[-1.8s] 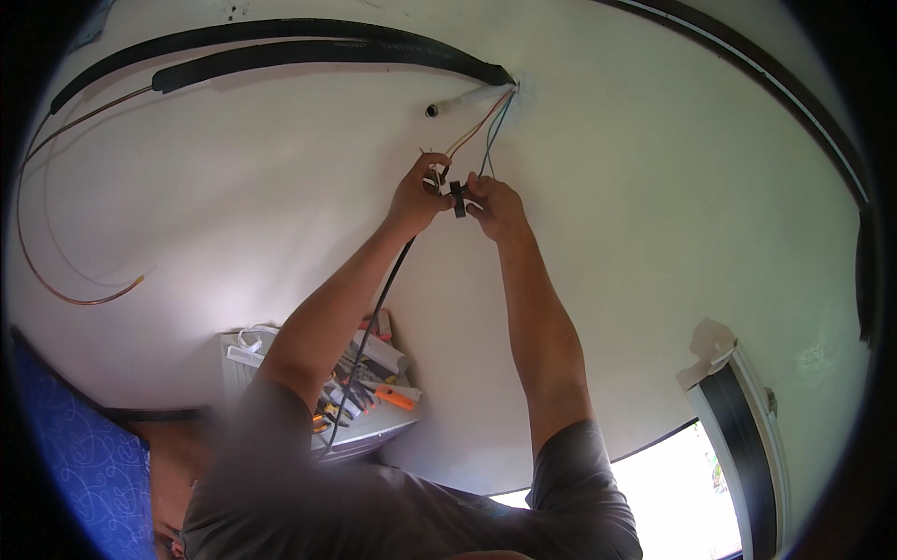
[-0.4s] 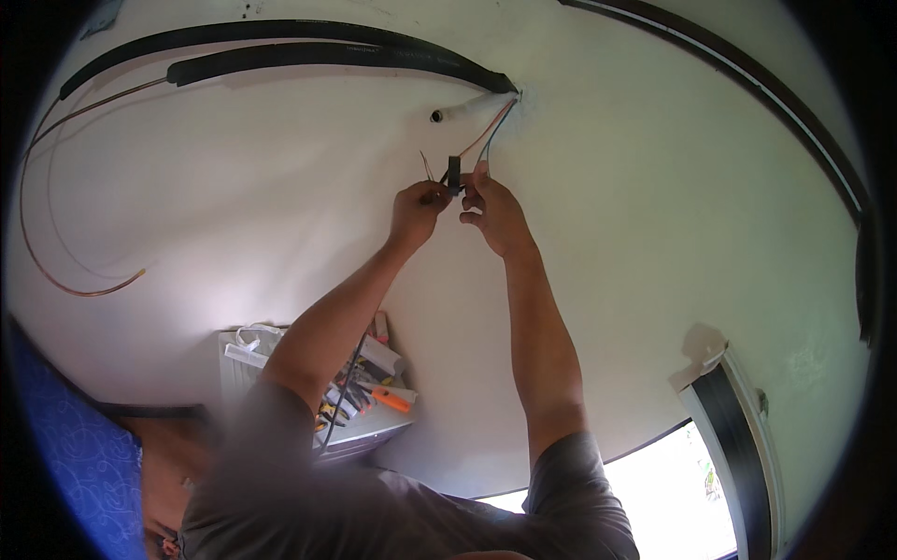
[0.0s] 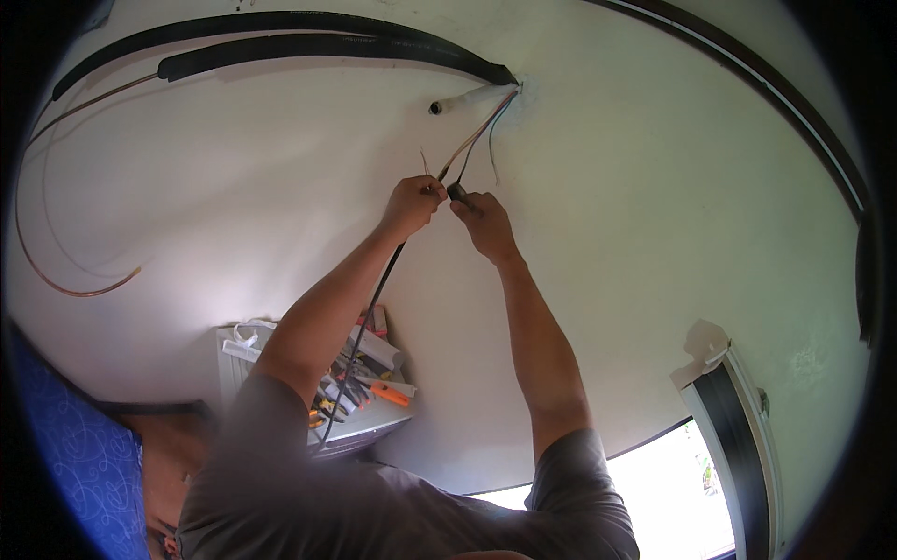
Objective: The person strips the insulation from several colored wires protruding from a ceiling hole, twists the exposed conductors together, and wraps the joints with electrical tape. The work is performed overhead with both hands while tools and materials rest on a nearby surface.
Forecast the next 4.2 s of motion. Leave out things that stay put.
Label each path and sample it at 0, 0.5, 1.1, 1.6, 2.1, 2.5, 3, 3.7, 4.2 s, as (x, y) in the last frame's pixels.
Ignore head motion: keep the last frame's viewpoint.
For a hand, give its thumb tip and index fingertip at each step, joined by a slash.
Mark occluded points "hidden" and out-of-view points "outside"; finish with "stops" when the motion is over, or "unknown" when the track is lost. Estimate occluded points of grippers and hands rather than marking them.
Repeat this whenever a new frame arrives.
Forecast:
black electrical tape roll: (457, 192) (446, 181) (448, 163) (464, 192) (453, 178) (464, 177) (443, 173) (464, 196) (453, 167)
black cable spliced to colored wires: (391, 266) (386, 270) (393, 262) (386, 273) (407, 263) (405, 264) (409, 262) (387, 271) (406, 263)
right hand: (453, 205)/(462, 208) (455, 181)/(449, 185) (462, 180)/(466, 174) (456, 170)/(465, 200) (459, 188)/(454, 189) (476, 179)/(464, 176) (470, 167)/(458, 170) (454, 190)/(471, 199) (464, 181)/(466, 172)

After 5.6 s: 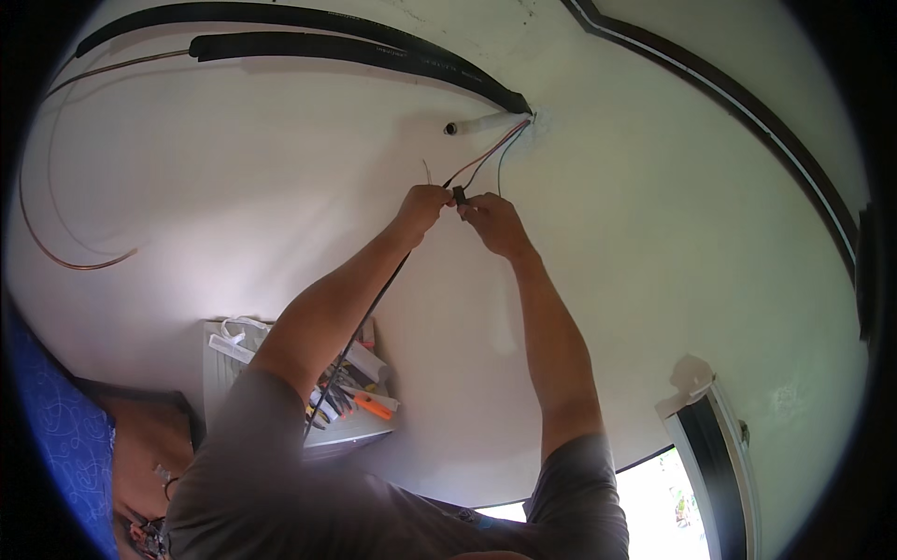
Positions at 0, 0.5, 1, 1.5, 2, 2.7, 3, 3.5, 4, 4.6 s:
black electrical tape roll: (460, 197) (462, 172) (475, 191) (470, 182) (468, 183) (467, 204) (465, 186) (480, 185) (470, 174) (472, 196)
black cable spliced to colored wires: (398, 272) (395, 269) (390, 279) (417, 275) (391, 286) (391, 283) (401, 274) (420, 277) (388, 296) (398, 275)
left hand: (450, 199)/(451, 206) (453, 200)/(457, 204) (455, 200)/(456, 202) (459, 199)/(462, 210) (456, 207)/(458, 209) (459, 204)/(456, 214) (457, 200)/(457, 214) (471, 205)/(472, 215) (460, 203)/(458, 191) (457, 198)/(459, 198)
right hand: (466, 208)/(470, 207) (473, 181)/(462, 179) (479, 168)/(476, 199) (470, 203)/(470, 194) (480, 173)/(470, 179) (466, 210)/(474, 218) (469, 203)/(466, 190) (473, 214)/(480, 188) (469, 198)/(469, 178) (486, 194)/(481, 193)

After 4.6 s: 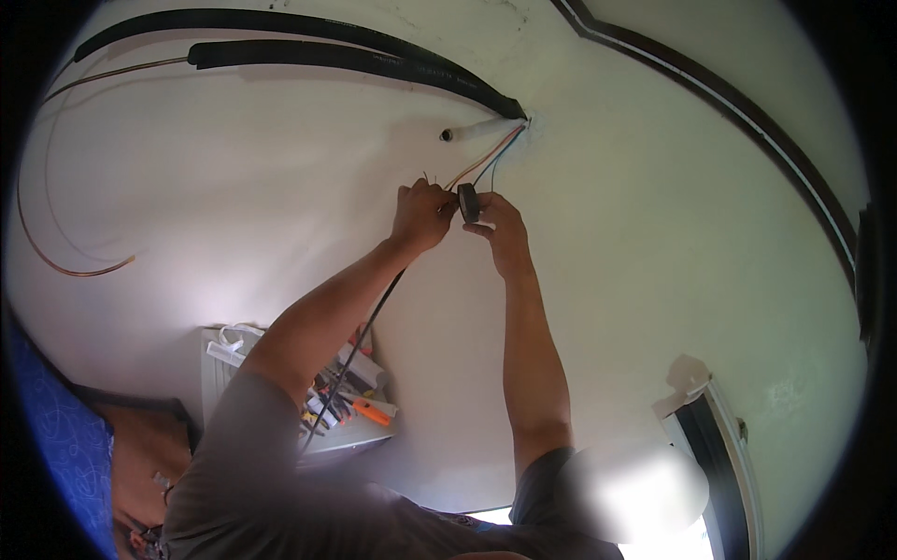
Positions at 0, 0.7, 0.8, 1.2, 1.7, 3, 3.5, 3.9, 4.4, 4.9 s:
black electrical tape roll: (468, 203) (459, 211) (454, 204) (454, 201) (452, 201) (470, 241) (444, 233) (438, 226) (447, 208) (456, 218)
black cable spliced to colored wires: (395, 281) (400, 286) (398, 284) (413, 284) (414, 288) (408, 291) (392, 290) (389, 285) (400, 290) (417, 296)
left hand: (453, 205)/(455, 204) (450, 216)/(457, 201) (441, 210)/(447, 194) (451, 214)/(453, 204) (459, 208)/(458, 200) (447, 231)/(452, 213) (434, 214)/(441, 204) (445, 211)/(442, 205) (431, 228)/(433, 209) (471, 226)/(458, 208)
right hand: (481, 200)/(476, 199) (467, 196)/(456, 201) (465, 197)/(457, 199) (475, 203)/(467, 198) (470, 202)/(464, 206) (481, 234)/(473, 228) (455, 233)/(451, 221) (455, 209)/(446, 211) (457, 206)/(456, 210) (475, 210)/(470, 212)

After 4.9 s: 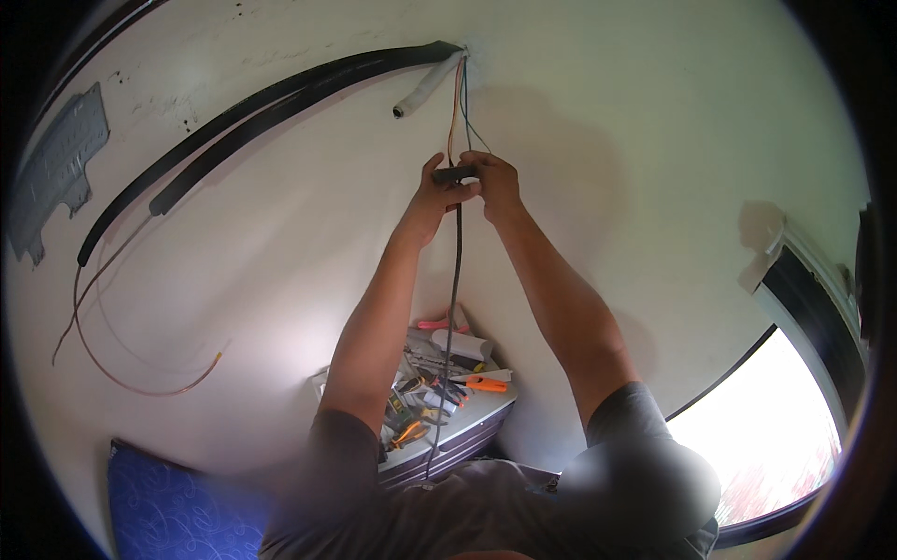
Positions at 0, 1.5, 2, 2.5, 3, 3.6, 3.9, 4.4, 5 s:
black electrical tape roll: (453, 175) (454, 172) (445, 174) (455, 162) (466, 194) (475, 185) (445, 174) (436, 171) (439, 161)
black cable spliced to colored wires: (458, 263) (444, 259) (448, 262) (465, 263) (458, 273) (456, 268) (446, 266) (434, 267) (437, 265)
left hand: (464, 176)/(451, 165) (458, 188)/(441, 179) (438, 178)/(436, 181) (459, 186)/(460, 174) (450, 173)/(452, 181) (475, 185)/(458, 188) (459, 182)/(445, 190) (439, 172)/(429, 178) (423, 169)/(426, 162)

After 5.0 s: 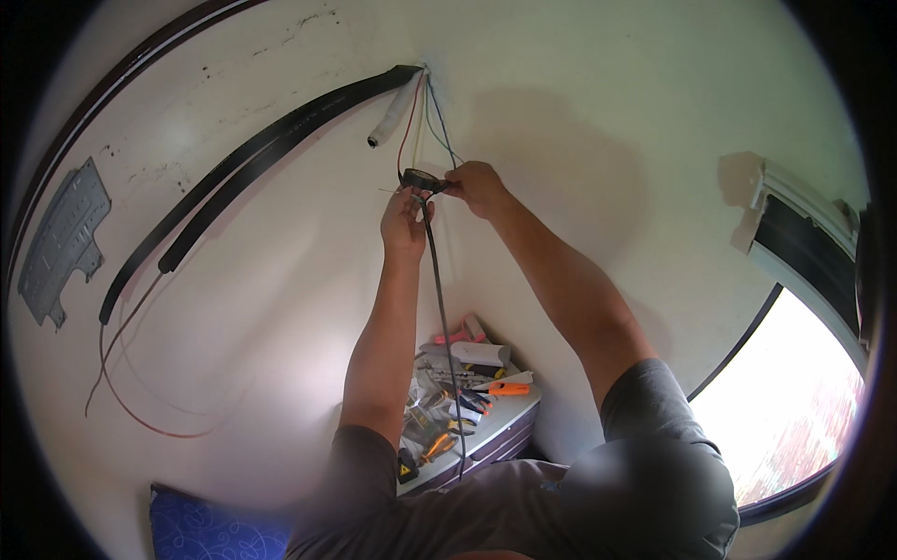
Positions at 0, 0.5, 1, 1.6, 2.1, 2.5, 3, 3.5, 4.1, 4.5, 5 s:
black electrical tape roll: (421, 181) (437, 206) (428, 187) (423, 179) (428, 176) (463, 190) (455, 212) (428, 185) (427, 181) (435, 179) (437, 194)
black cable spliced to colored wires: (437, 280) (448, 282) (433, 282) (443, 276) (446, 274) (440, 273) (439, 283) (434, 279) (439, 299) (440, 273) (447, 275)
left hand: (406, 191)/(408, 184) (420, 182)/(428, 185) (449, 198)/(425, 191) (408, 177)/(415, 185) (411, 177)/(417, 182) (418, 179)/(429, 179) (452, 207)/(440, 196) (437, 191)/(418, 198) (440, 192)/(424, 190) (443, 193)/(434, 189) (443, 194)/(436, 188)
right hand: (444, 173)/(445, 176) (440, 168)/(445, 169) (445, 174)/(450, 177) (455, 168)/(452, 170) (461, 173)/(461, 174) (459, 173)/(458, 174) (452, 172)/(457, 179) (446, 169)/(446, 173) (429, 178)/(442, 179) (433, 177)/(442, 186) (434, 190)/(441, 194)

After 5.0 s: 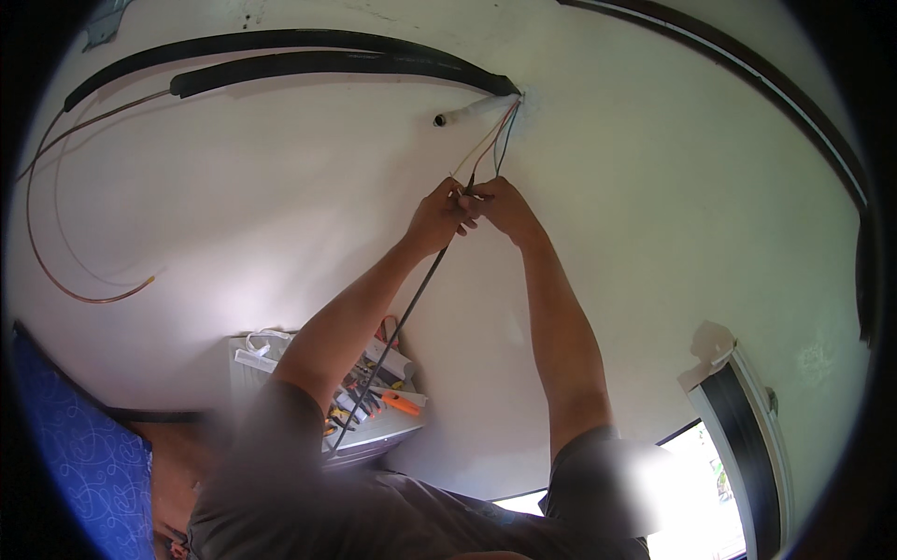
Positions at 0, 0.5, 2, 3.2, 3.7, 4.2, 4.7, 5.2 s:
black electrical tape roll: (464, 204) (470, 188) (468, 227) hidden hidden hidden hidden hidden
black cable spliced to colored wires: (428, 279) (420, 275) (419, 286) (415, 302) (410, 294) (419, 298) (418, 290) (415, 290)
left hand: (467, 207)/(465, 198) (465, 204)/(460, 195) (469, 216)/(466, 216) (453, 208)/(456, 212) (456, 209)/(456, 212) (475, 210)/(472, 217) (473, 209)/(471, 211) (468, 214)/(468, 208)
right hand: (466, 200)/(468, 207) (477, 195)/(471, 195) (463, 222)/(462, 220) (441, 485)/(438, 478) (441, 480)/(438, 475) (440, 482)/(437, 477) (443, 486)/(440, 482) (442, 493)/(442, 491)

